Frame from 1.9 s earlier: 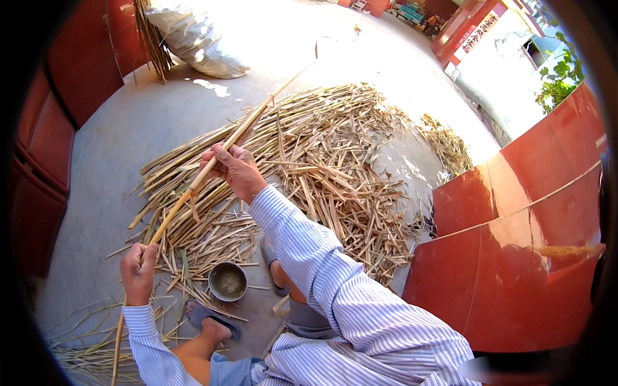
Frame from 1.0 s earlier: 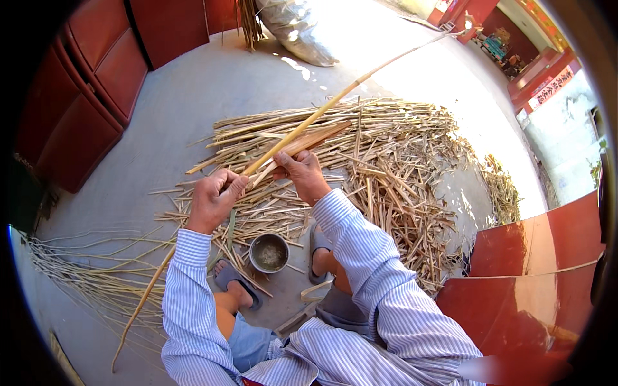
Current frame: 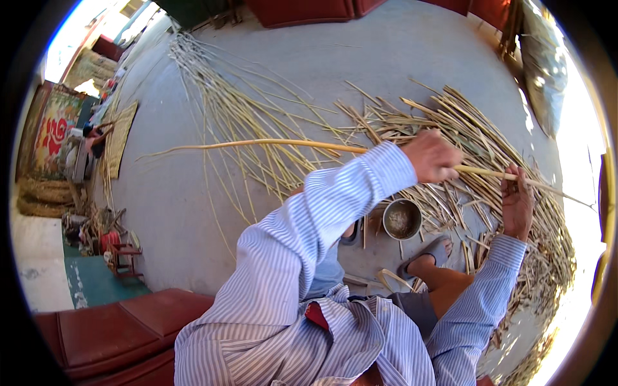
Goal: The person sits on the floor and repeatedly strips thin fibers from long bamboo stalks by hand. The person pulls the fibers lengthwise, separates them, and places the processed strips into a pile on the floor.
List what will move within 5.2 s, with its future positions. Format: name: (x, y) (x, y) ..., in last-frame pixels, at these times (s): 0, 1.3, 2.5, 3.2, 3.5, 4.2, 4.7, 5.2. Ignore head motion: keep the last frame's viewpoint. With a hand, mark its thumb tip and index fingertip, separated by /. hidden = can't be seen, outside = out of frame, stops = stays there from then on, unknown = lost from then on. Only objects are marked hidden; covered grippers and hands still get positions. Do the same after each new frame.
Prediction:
long yellow bamboo stalk: (372, 152) (489, 165) (481, 156) (474, 153) (481, 159) (465, 158) (484, 172) (479, 173)
left hand: (454, 177)/(449, 166) (480, 160)/(467, 159) (479, 157)/(471, 149) (471, 153)/(463, 146) (474, 159)/(465, 154) (456, 156)/(450, 149) (475, 172)/(469, 166) (462, 170)/(461, 160)
right hand: (523, 179)/(519, 167) (547, 192)/(544, 181) (537, 184)/(532, 182) (562, 222)/(559, 217) (545, 197)/(542, 188) (562, 231)/(558, 225) (545, 214)/(543, 206) (563, 244)/(559, 245)

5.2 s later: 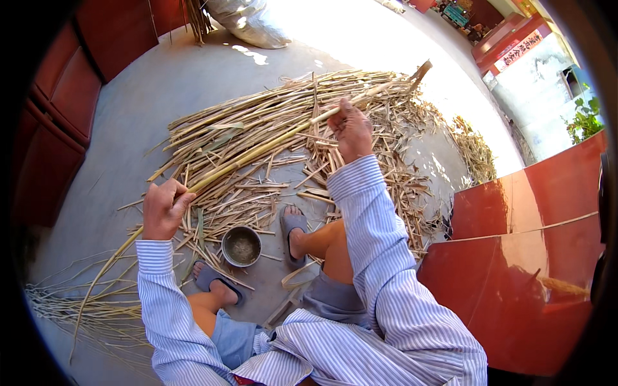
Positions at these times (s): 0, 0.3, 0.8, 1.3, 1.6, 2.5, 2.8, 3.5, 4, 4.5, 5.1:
long yellow bamboo stalk: (201, 184) (219, 172) (223, 170) (206, 186) (203, 182) (193, 192) (192, 191) (190, 195) (188, 194) (193, 203) (192, 206)
left hand: (192, 199)/(183, 195) (222, 184)/(213, 183) (222, 175)/(213, 179) (196, 197)/(187, 200) (194, 193)/(186, 199) (171, 213)/(160, 222) (172, 212)/(162, 221) (154, 229)/(145, 238) (151, 232)/(142, 243) (153, 238)/(142, 247) (151, 244)/(140, 254)
right hand: (340, 103)/(337, 108) (324, 108)/(319, 112) (305, 112)/(299, 113) (377, 107)/(369, 109) (338, 107)/(329, 105) (389, 110)/(381, 110) (361, 108)/(353, 102) (383, 116)/(377, 120) (380, 118)/(364, 119) (377, 117)/(371, 123) (384, 117)/(374, 114)

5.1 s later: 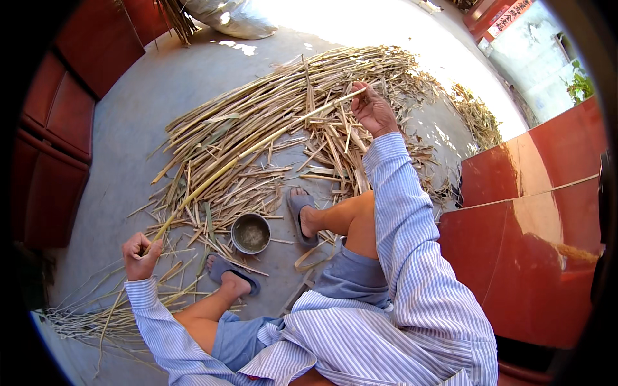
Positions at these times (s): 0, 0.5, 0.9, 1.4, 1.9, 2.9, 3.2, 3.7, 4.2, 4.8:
long yellow bamboo stalk: (190, 198) (143, 203) (82, 249) hidden hidden hidden hidden hidden hidden hidden
long yellow bamboo stalk: hidden hidden hidden hidden hidden (264, 143) (259, 116) (263, 120) (234, 136) (231, 121)
left hand: (157, 242)/(148, 253) (152, 222)/(137, 225) (125, 199)/(112, 203) (182, 227)/(180, 223) (198, 237)/(186, 234) (205, 245)/(197, 226) (192, 198)/(179, 181) (196, 180)/(184, 180) (204, 168)/(191, 166) (185, 152)/(174, 162)
right hand: (372, 85)/(362, 85) (375, 102)/(373, 102) (352, 111)/(350, 114) (210, 223)/(214, 227) (205, 259)/(208, 256) (243, 156)/(245, 160) (230, 134)/(226, 135) (228, 147)/(219, 149) (239, 121)/(234, 134) (256, 121)/(245, 125)

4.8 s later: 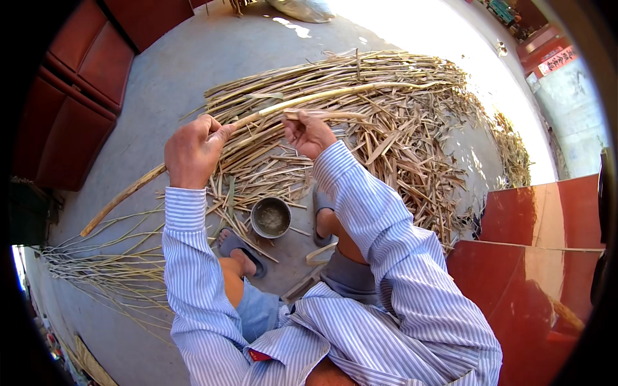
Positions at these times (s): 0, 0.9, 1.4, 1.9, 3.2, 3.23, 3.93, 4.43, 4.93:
long yellow bamboo stalk: (285, 105) (257, 119) (231, 128) (227, 134) (231, 153) (229, 154) (226, 140) (218, 129) (195, 148)
left hand: (229, 127)/(214, 135) (184, 170)/(171, 164) (206, 145)/(197, 145) (186, 161)/(174, 162) (223, 127)/(215, 134) (228, 126)/(219, 133) (217, 152)/(203, 154) (222, 133)/(210, 137) (165, 182)/(160, 182)
right hand: (306, 108)/(293, 110) (333, 91)/(328, 96) (343, 103)/(331, 106) (348, 94)/(338, 95) (308, 96)/(305, 100) (304, 98)/(301, 102) (330, 85)/(325, 90) (291, 107)/(283, 107) (335, 87)/(325, 86)

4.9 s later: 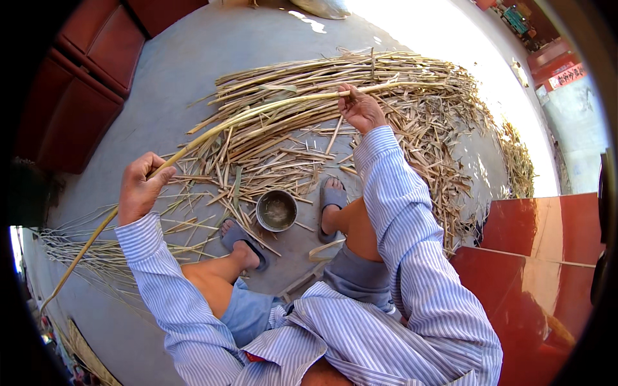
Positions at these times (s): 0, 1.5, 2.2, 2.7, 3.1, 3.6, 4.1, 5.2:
long yellow bamboo stalk: (208, 135) (243, 139) (251, 131) (235, 145) (234, 146) (223, 161) (224, 155) (231, 152)
left hand: (174, 168)/(169, 168) (238, 144)/(235, 144) (252, 142)/(241, 141) (214, 170)/(204, 171) (226, 164)/(217, 162) (206, 184)/(200, 184) (210, 177)/(201, 174) (211, 173)/(202, 173)
right hand: (354, 85)/(344, 83) (311, 74)/(301, 76) (296, 89)/(290, 97) (329, 74)/(325, 81) (292, 92)/(290, 98) (363, 68)/(353, 72) (321, 77)/(320, 84) (338, 79)/(334, 86)

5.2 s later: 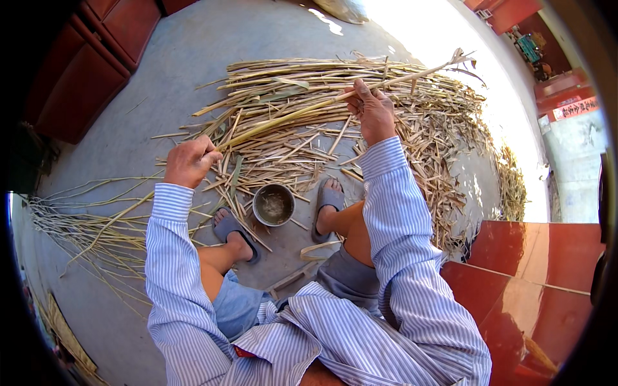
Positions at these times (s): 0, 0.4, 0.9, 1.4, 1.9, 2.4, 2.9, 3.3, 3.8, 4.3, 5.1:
long yellow bamboo stalk: (243, 136) (257, 137) (251, 145) (254, 140) (253, 146) (268, 156) (266, 127) (282, 131) (269, 144) (258, 163) (249, 174)
left hand: (218, 156)/(209, 154) (264, 141)/(253, 138) (238, 157)/(229, 157) (237, 157)/(225, 155) (224, 170)/(216, 166) (261, 163)/(253, 161) (265, 127)/(256, 130) (276, 137)/(267, 137) (262, 153)/(252, 152) (242, 174)/(233, 171) (243, 182)/(233, 178)
right hand: (361, 80)/(355, 86) (333, 90)/(326, 96) (387, 82)/(375, 83) (362, 81)/(359, 89) (411, 100)/(403, 101) (371, 93)/(366, 111) (323, 96)/(332, 106) (336, 94)/(324, 93) (372, 84)/(362, 84) (429, 93)/(422, 96) (397, 94)/(392, 98)

